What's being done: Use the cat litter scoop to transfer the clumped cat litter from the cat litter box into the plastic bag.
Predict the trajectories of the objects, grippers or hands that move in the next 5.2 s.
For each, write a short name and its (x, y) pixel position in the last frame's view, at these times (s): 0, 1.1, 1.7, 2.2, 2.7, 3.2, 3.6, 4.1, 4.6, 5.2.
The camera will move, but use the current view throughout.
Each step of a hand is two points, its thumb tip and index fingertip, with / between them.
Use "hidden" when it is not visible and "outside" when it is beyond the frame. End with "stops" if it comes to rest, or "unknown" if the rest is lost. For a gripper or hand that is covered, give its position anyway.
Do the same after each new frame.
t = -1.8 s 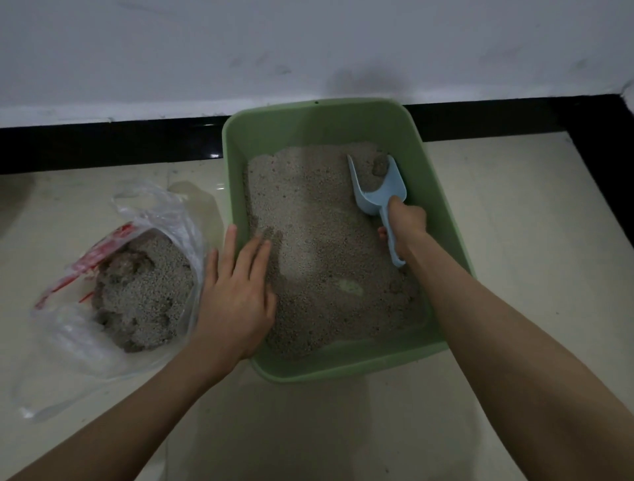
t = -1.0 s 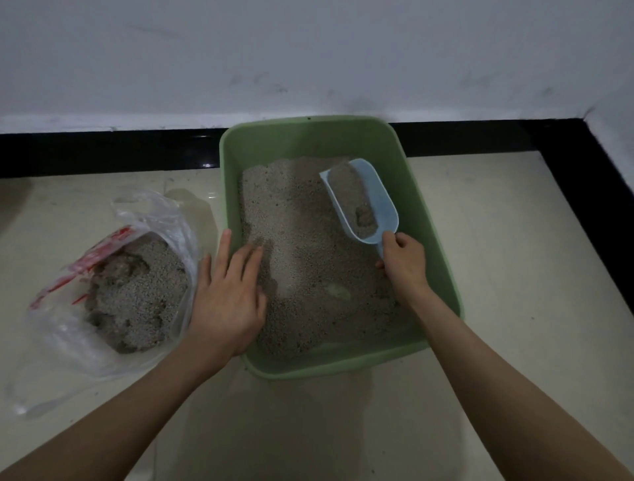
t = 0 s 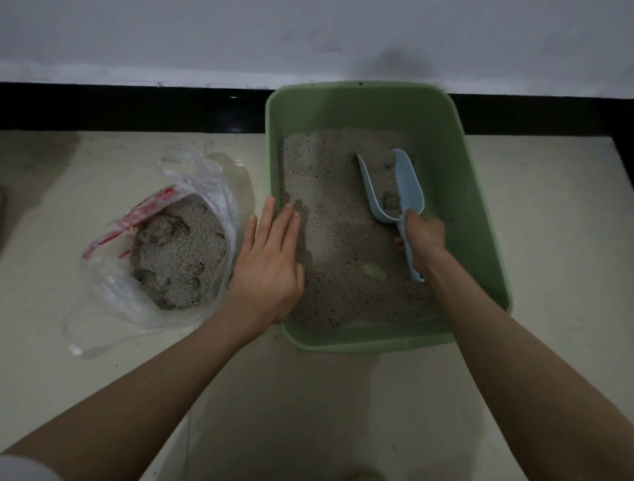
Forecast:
light blue litter scoop: (395, 198) (326, 204) (164, 261) (128, 240) (326, 212) (490, 304) (476, 303) (437, 248) (413, 182) (427, 192)
left hand: (299, 257)/(293, 209) (184, 338)/(180, 299) (91, 303)/(97, 305) (49, 308)/(62, 304) (173, 306)/(179, 277) (291, 308)/(294, 255) (288, 306)/(292, 253) (289, 302)/(289, 247) (299, 276)/(309, 228) (303, 269)/(297, 215)
right hand: (407, 210)/(401, 217) (357, 240)/(352, 257) (193, 240)/(220, 274) (130, 220)/(176, 215) (370, 218)/(389, 258) (526, 288)/(550, 312) (493, 294)/(501, 305) (452, 261)/(443, 261) (420, 194)/(416, 201) (432, 223)/(425, 233)

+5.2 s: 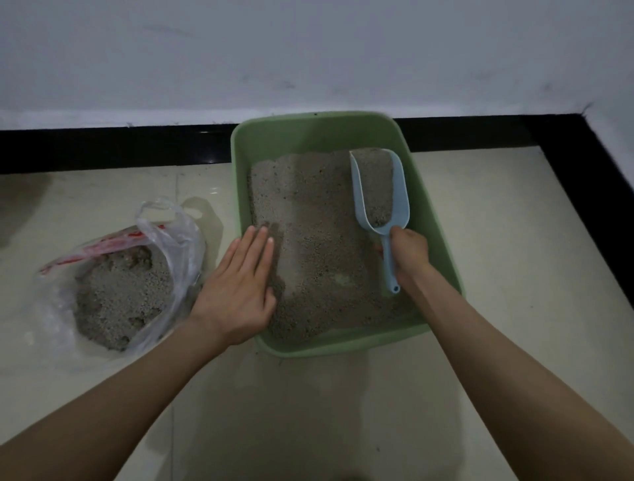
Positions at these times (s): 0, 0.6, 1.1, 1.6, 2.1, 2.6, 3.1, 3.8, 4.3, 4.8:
light blue litter scoop: (382, 203) (308, 234) (142, 292) (111, 271) (372, 233) (420, 279) (345, 306) (306, 266) (290, 197) (342, 224)
left hand: (274, 283)/(266, 233) (172, 347)/(177, 309) (83, 383)/(81, 384) (84, 368)/(86, 380) (196, 327)/(195, 306) (267, 297)/(247, 247) (263, 296)/(247, 248) (261, 300)/(248, 251) (254, 301)/(245, 253) (255, 301)/(245, 254)
right hand: (391, 231)/(385, 240) (344, 258)/(337, 277) (176, 271)/(195, 304) (115, 251)/(152, 238) (401, 213)/(421, 228) (418, 243)/(428, 249) (362, 291)/(383, 304) (330, 265)/(330, 274) (307, 196)/(305, 213) (357, 234)/(363, 255)

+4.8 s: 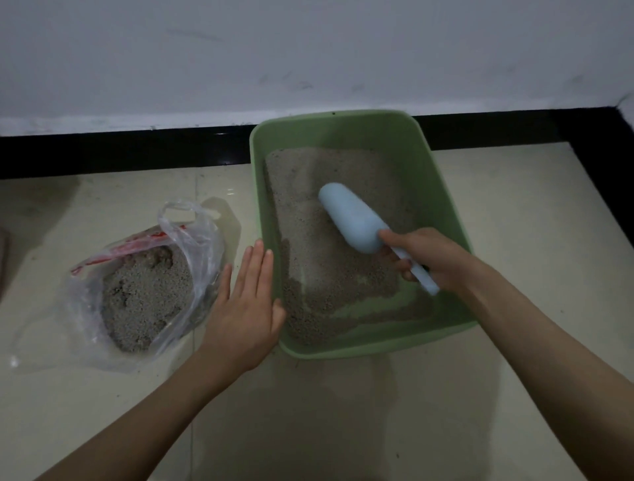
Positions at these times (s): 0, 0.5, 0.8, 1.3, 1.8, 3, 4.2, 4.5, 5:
light blue litter scoop: (362, 224) (383, 257) (407, 177) (368, 165) (318, 183) (387, 208) (372, 224) (369, 237) (371, 199)
left hand: (274, 300)/(264, 253) (277, 261)/(258, 219) (272, 253)/(252, 210) stops
right hand: (376, 234)/(383, 255) (398, 263)/(419, 266) (429, 181)/(441, 186) (375, 160)/(395, 177) (331, 185)/(340, 201) (414, 195)/(446, 217) (396, 218)/(410, 240) (398, 241)/(401, 259) (399, 211)/(395, 226)

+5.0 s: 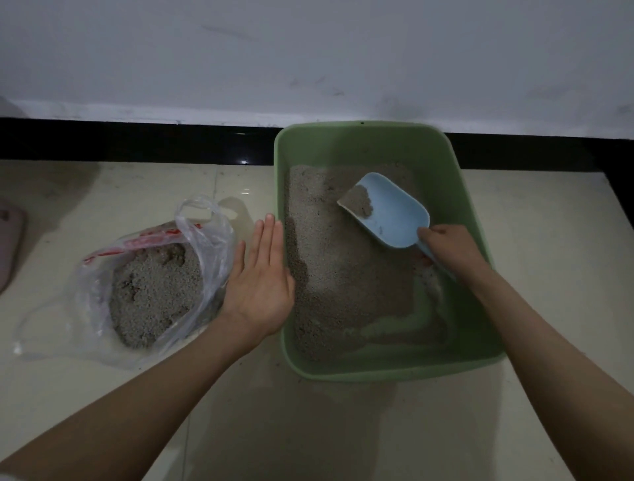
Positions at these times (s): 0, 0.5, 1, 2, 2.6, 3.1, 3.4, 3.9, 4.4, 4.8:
light blue litter scoop: (392, 215) (356, 189) (346, 180) (240, 246) (158, 262) (428, 258) (442, 310) (338, 258) (339, 190) (392, 224)
left hand: (286, 263)/(271, 214) (285, 269)/(272, 220) (282, 265)/(267, 215) (159, 353)/(158, 331) (141, 357)/(138, 364) (248, 309)/(253, 284) (279, 277)/(264, 235) (288, 269)/(269, 228) (284, 273)/(267, 229) (282, 272)/(265, 230)
right hand: (421, 231)/(415, 246) (380, 194)/(382, 204) (371, 195)/(364, 208) (286, 254)/(294, 290) (202, 258)/(200, 253) (460, 249)/(482, 274) (466, 298)/(487, 319) (353, 255)/(352, 266) (351, 214)/(347, 210) (416, 230)/(409, 247)

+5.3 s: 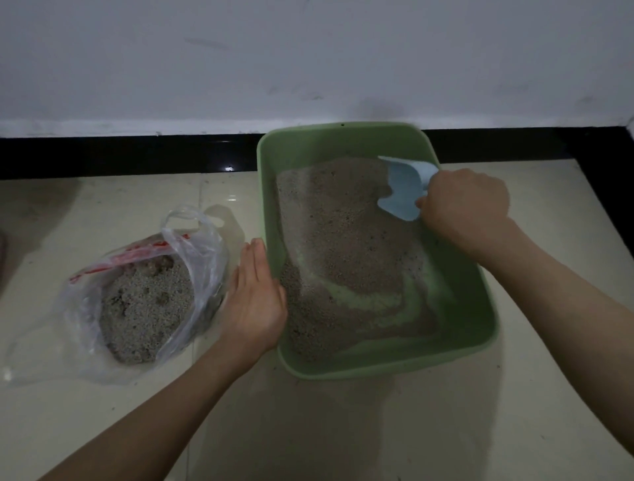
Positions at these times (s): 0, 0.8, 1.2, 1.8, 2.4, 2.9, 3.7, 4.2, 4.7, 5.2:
light blue litter scoop: (409, 187) (338, 190) (355, 188) (389, 244) (123, 359) (101, 318) (345, 330) (343, 314) (373, 269) (206, 296)
left hand: (273, 278)/(253, 236) (273, 275)/(253, 233) (273, 277)/(254, 237) (275, 272)/(256, 235) (155, 378)/(148, 367) (152, 362)/(153, 359) (283, 320)/(270, 269) (282, 320)/(270, 269) (286, 321)/(273, 266) (161, 374)/(172, 338)
right hand: (427, 196)/(438, 200) (350, 201)/(348, 218) (369, 220)/(365, 232) (408, 267)/(414, 291) (207, 311)/(228, 339) (204, 277)/(232, 281) (373, 293)/(395, 308) (372, 295)/(373, 310) (408, 270)/(407, 299) (287, 263)/(300, 303)

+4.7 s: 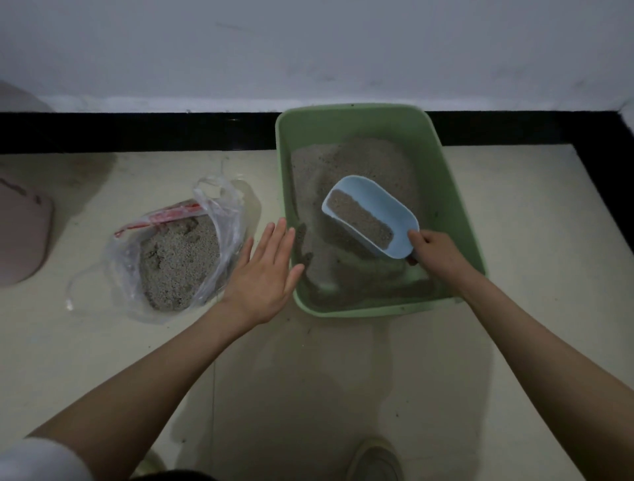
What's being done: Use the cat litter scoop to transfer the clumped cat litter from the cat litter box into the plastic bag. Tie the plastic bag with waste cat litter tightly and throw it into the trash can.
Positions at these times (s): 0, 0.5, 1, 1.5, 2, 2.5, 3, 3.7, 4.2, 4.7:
light blue litter scoop: (377, 220) (243, 221) (138, 255) (186, 208) (557, 246) (508, 285) (507, 299) hidden hidden hidden
translucent plastic bag with red print: (176, 255) (176, 255) (176, 255) (176, 255) (176, 255) (176, 255) (176, 255) (166, 260) (89, 233) (83, 242)
left hand: (301, 264)/(290, 222) (196, 308)/(202, 283) (145, 342)/(144, 336) (159, 314)/(157, 320) (320, 316)/(317, 284) (323, 316)/(322, 288) (210, 288)/(216, 245) (79, 270)/(72, 284) outside outside
right hand: (408, 229)/(408, 255) (305, 211)/(314, 246) (213, 234)/(226, 228) (261, 221)/(275, 228) (534, 278)/(526, 297) (492, 307)/(504, 321) (308, 232)/(313, 208) (188, 214)/(198, 221) (92, 100)/(121, 116) (58, 93)/(56, 121)

